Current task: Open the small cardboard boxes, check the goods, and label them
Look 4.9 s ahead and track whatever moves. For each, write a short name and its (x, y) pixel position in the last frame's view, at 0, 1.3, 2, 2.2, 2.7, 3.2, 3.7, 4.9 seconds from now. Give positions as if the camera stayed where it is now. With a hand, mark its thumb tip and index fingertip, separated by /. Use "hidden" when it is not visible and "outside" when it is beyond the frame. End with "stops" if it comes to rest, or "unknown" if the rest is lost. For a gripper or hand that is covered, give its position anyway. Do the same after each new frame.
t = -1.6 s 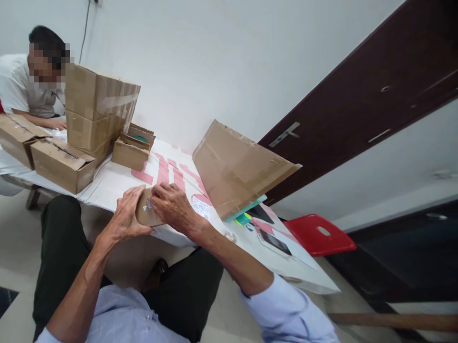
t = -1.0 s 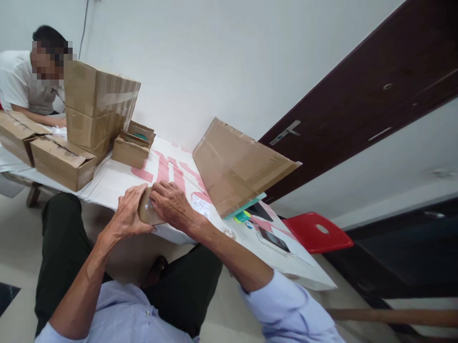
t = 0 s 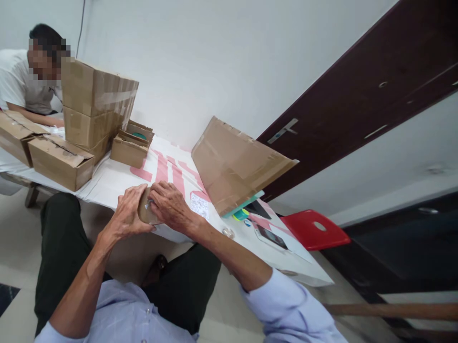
right hand: (150, 201)/(148, 201) (150, 198)/(150, 201) (152, 201)/(152, 204) (154, 199)/(152, 201) (154, 200)/(152, 202) (156, 199)/(154, 201) (154, 199)/(152, 200) (154, 204)/(155, 208)

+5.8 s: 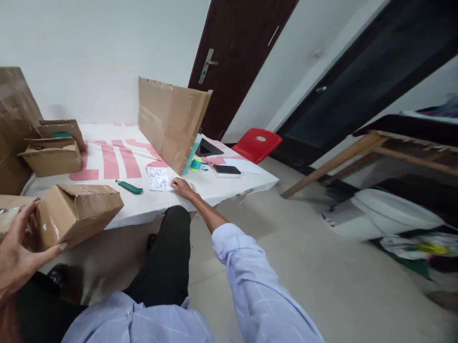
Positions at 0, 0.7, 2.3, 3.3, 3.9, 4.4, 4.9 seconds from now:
small cardboard box: (77, 215) (78, 213) (98, 226) (87, 225) (87, 216) (88, 220) (91, 219)
green utility knife: (130, 187) (130, 187) (124, 190) (130, 195) (110, 220) stops
left hand: (66, 237)/(38, 199) (65, 238)/(38, 199) (77, 253)/(65, 231) (69, 248)/(48, 213) (74, 235)/(53, 205) (74, 241)/(56, 209) (76, 248)/(55, 211)
right hand: (174, 185)/(173, 187) (172, 186)/(170, 186) (130, 191)/(130, 193) (138, 192)/(136, 192) (104, 227)/(103, 227) (97, 212)/(95, 213) (105, 218)/(95, 211)

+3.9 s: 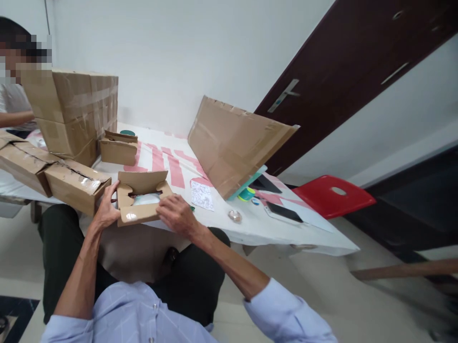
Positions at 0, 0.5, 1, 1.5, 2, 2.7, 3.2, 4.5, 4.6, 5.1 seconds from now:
small cardboard box: (143, 200) (142, 203) (146, 204) (148, 201) (145, 199) (145, 195) (145, 195) (136, 181) (134, 179) (139, 171)
pink and white packet: (147, 199) (147, 199) (144, 203) (143, 198) (154, 169) (133, 157) (133, 157) (126, 156) (125, 156) (116, 155)
left hand: (132, 211)/(120, 182) (132, 216)/(121, 185) (132, 222)/(121, 186) (130, 218)/(121, 185) (133, 194)/(120, 163) (119, 146)/(113, 143) unknown
right hand: (156, 214)/(155, 214) (152, 200)/(149, 200) (152, 208)/(144, 198) (149, 205)/(140, 193) (160, 170)/(152, 150) (152, 157)/(146, 154) (150, 153)/(146, 156) (153, 170)/(150, 172) (150, 166)/(148, 167) (155, 162)/(152, 163)

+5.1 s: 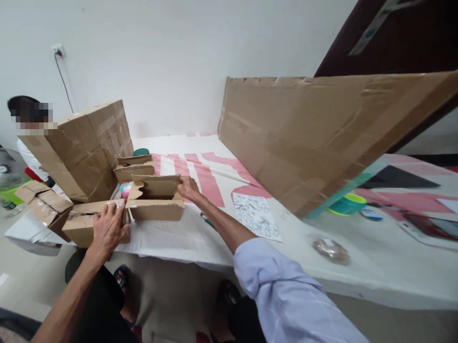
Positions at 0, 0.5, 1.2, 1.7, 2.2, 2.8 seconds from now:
small cardboard box: (156, 199) (135, 200) (134, 188) (131, 177) (134, 172) (138, 156)
small cardboard box: (92, 224) (102, 218) stops
left hand: (126, 224)/(126, 211) (146, 238)/(143, 224) (151, 202)/(140, 201) (149, 195)/(138, 194) (151, 182)/(140, 182) (154, 166)/(145, 166)
right hand: (175, 183)/(173, 184) (155, 183)/(154, 187) (188, 230)/(183, 225) (186, 233)/(183, 231) stops

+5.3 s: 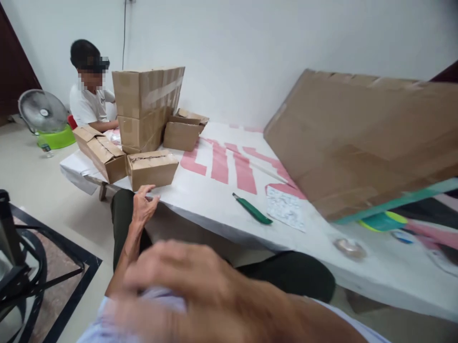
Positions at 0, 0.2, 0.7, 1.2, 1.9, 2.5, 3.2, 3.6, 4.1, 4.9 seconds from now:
small cardboard box: (152, 170) (152, 170) (153, 170) (193, 194) (195, 202) (202, 207) (204, 199) (203, 202) (204, 205) (207, 209)
green utility knife: (253, 210) (253, 210) (240, 200) (231, 199) hidden hidden (243, 209) hidden hidden hidden
small white sticker: hidden hidden hidden hidden hidden hidden (192, 200) (192, 200) (196, 207) (202, 208)
left hand: (157, 194)/(156, 186) (148, 180)/(140, 165) (146, 177)/(140, 161) (175, 201)/(170, 172) (178, 212)/(171, 190) (181, 221)/(182, 186) (194, 222)/(189, 182) (206, 229)/(200, 183) (209, 231)/(204, 187) (212, 233)/(211, 189)

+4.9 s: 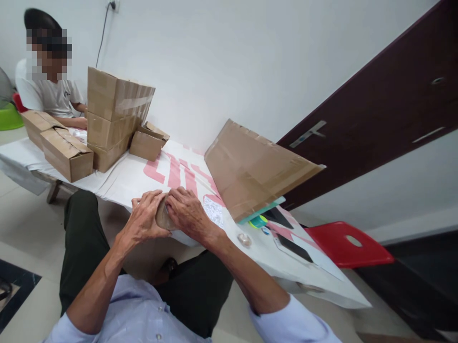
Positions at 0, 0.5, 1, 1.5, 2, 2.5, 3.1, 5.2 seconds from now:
small cardboard box: (165, 212) (167, 213) (169, 214) (169, 215) (169, 214) (167, 212) (165, 204) (162, 201)
small white sticker: (167, 207) (168, 209) (170, 209) (170, 211) (170, 210) (170, 209) (203, 197) (288, 223)
left hand: (168, 234)/(170, 195) (167, 233)/(169, 195) (168, 234)/(169, 196) (168, 234)/(169, 196) (167, 233)/(169, 195) (166, 232)/(167, 195) (157, 220)/(163, 191) (145, 206)/(148, 178)
right hand: (167, 205)/(165, 207) (169, 204)/(166, 208) (169, 205)/(167, 207) (172, 205)/(166, 205) (169, 205)/(168, 207) (169, 206)/(167, 210) (175, 198)/(174, 200) (223, 209)/(218, 211)

